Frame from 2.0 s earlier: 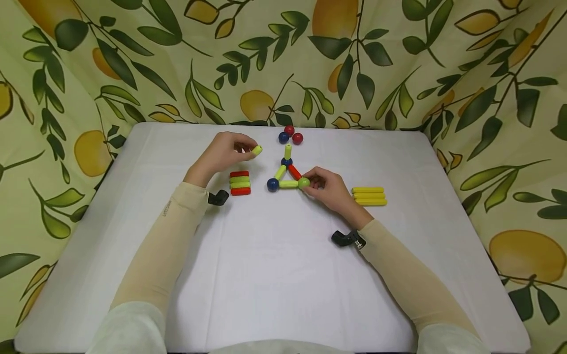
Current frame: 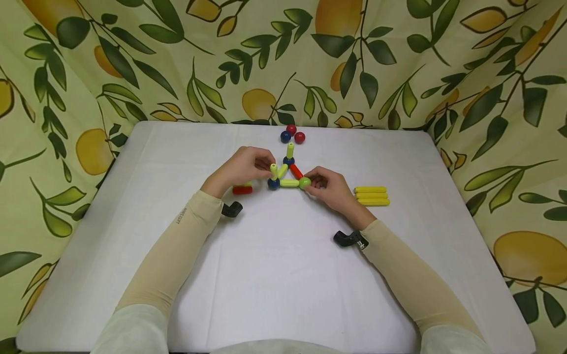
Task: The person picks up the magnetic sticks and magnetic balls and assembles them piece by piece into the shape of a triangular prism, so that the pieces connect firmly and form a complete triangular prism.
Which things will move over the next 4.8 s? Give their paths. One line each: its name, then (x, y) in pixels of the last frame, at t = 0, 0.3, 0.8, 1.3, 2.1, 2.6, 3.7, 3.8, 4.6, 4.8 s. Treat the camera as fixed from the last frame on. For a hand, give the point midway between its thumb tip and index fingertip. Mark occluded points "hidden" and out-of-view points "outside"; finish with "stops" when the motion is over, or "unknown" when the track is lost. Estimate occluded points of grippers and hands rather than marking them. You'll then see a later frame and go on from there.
short red magnetic stick: (242, 173) (242, 173) (242, 173) (241, 171) (242, 160) (286, 149) (308, 172) stops
left hand: (276, 172) (273, 168) (241, 163) (242, 169) (244, 162) (290, 150) (310, 173) (309, 173) (284, 119) (287, 128)

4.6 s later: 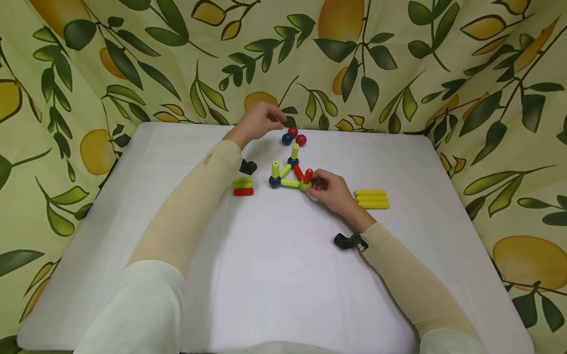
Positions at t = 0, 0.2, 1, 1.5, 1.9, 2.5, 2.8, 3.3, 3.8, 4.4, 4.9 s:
blue magnetic ball: (286, 140) (286, 140) (286, 142) (289, 134) (293, 126) (298, 137) stops
left hand: (286, 122) (289, 130) (290, 141) (291, 133) (293, 125) (300, 135) (300, 138) (298, 137) (279, 134) (274, 122) (292, 126)

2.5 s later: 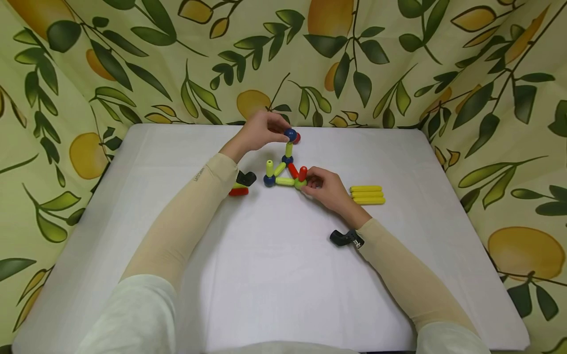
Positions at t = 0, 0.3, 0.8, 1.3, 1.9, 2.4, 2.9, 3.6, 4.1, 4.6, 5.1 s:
red magnetic ball: (286, 130) (286, 130) (286, 130) (286, 130) (286, 130) (286, 129) (283, 132) (274, 129) (268, 131) (267, 147) (270, 156)
left hand: (293, 133) (292, 136) (291, 135) (271, 132) (267, 120) (285, 124) (285, 132) (276, 126) (269, 128) (269, 147) (272, 156)

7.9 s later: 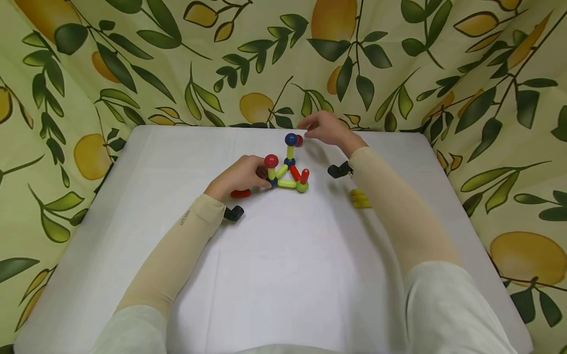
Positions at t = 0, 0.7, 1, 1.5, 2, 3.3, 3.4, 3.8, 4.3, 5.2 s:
red magnetic ball: (299, 141) (303, 140) (306, 134) (313, 146) (306, 164) stops
long yellow magnetic stick: (358, 192) (358, 192) (358, 192) (358, 192) (358, 192) (358, 192) (358, 192) (358, 192) (356, 185) (329, 130)
right hand: (304, 130) (304, 140) (309, 134) (317, 145) (310, 164) (347, 162) (359, 166) (373, 189) (367, 186) (338, 129)

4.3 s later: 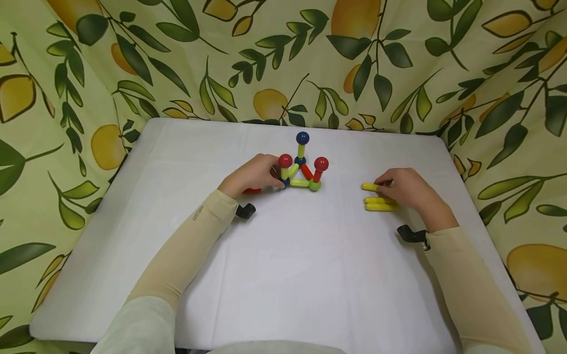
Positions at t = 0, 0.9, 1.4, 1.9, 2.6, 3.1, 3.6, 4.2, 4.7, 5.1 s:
long yellow magnetic stick: (376, 188) (354, 130) (309, 140) (303, 163) (302, 171) stops
left hand: (286, 179) (286, 180) (287, 180) (287, 180) (287, 180) (288, 180) (287, 180) (271, 170) (251, 177) (254, 174)
right hand: (380, 188) (355, 129) (310, 138) (303, 160) (303, 172) (302, 174) (304, 166) (328, 168) (319, 183) (319, 183)

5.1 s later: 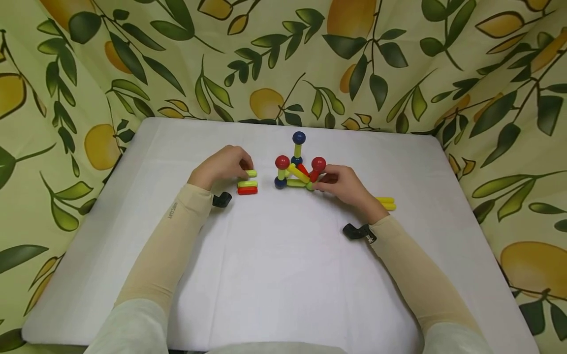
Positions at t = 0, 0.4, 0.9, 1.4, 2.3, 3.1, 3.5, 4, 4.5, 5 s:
short red magnetic stick: (314, 175) (314, 175) (314, 175) (314, 175) (314, 175) (309, 183) (297, 189) (283, 187) stops
blue magnetic ball: (299, 138) (299, 138) (299, 138) (299, 138) (299, 138) (312, 141) (320, 152) (320, 162) stops
red magnetic ball: (282, 162) (282, 162) (282, 162) (282, 162) (282, 162) (283, 156) (284, 151) (287, 147) stops
red magnetic ball: (318, 164) (318, 164) (318, 164) (318, 164) (318, 164) (314, 171) (302, 179) (286, 176) stops
short light green magnetic stick: (249, 173) (258, 154) (303, 149) (303, 159) (301, 163) (298, 163) (292, 165) (286, 161) stops
left hand: (250, 174) (261, 156) (306, 153) (306, 161) (292, 148) (281, 174) (283, 169) (286, 162) (284, 161) (283, 189)
right hand: (316, 182) (316, 182) (314, 181) (315, 181) (316, 182) (311, 189) (305, 197) (293, 202) (294, 202) (366, 174)

